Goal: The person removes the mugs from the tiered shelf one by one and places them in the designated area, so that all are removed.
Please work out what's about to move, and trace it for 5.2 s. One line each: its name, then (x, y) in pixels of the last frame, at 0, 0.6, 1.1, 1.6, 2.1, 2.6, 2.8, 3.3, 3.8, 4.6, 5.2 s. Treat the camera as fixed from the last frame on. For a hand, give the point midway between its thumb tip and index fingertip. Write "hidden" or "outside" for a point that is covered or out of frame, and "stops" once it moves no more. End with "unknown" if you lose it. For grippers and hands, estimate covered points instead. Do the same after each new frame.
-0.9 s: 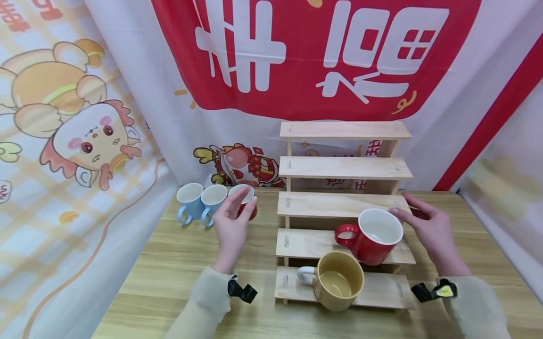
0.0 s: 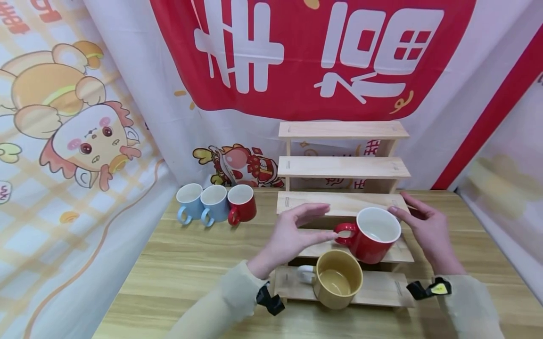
large red mug with white interior: (374, 235) (375, 235) (375, 235) (376, 235) (377, 229) (347, 213) (325, 211) (262, 206) (218, 212) (179, 236) (177, 241)
left hand: (327, 219) (347, 231) (348, 229) (349, 230) (346, 225) (315, 212) (295, 210) (235, 212) (194, 223) (161, 247) (162, 250)

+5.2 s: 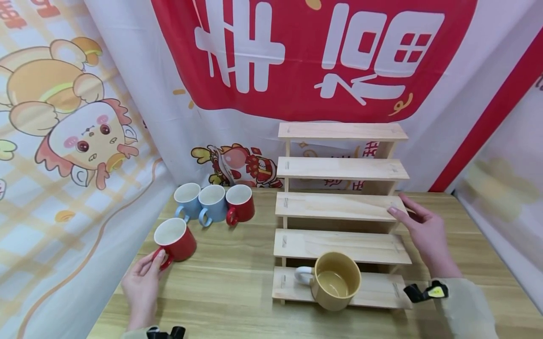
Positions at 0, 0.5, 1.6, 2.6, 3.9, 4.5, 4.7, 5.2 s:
left hand: (160, 249) (161, 248) (167, 229) (268, 244) (307, 271) stops

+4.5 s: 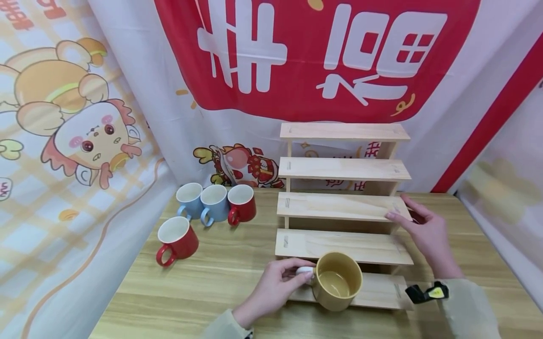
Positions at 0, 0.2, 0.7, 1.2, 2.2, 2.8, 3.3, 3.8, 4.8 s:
yellow mug with white handle: (338, 281) (337, 280) (337, 281) (334, 283) (320, 275) (295, 262) (263, 246) (228, 229) (207, 234)
left hand: (309, 270) (309, 270) (307, 273) (303, 277) (288, 270) (264, 261) (232, 250) (201, 237) (189, 245)

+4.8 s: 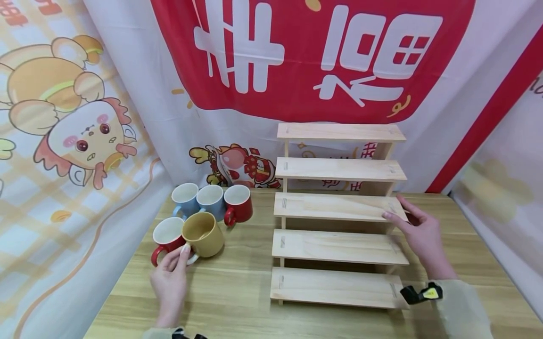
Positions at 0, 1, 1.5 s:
left hand: (185, 246) (187, 243) (232, 233)

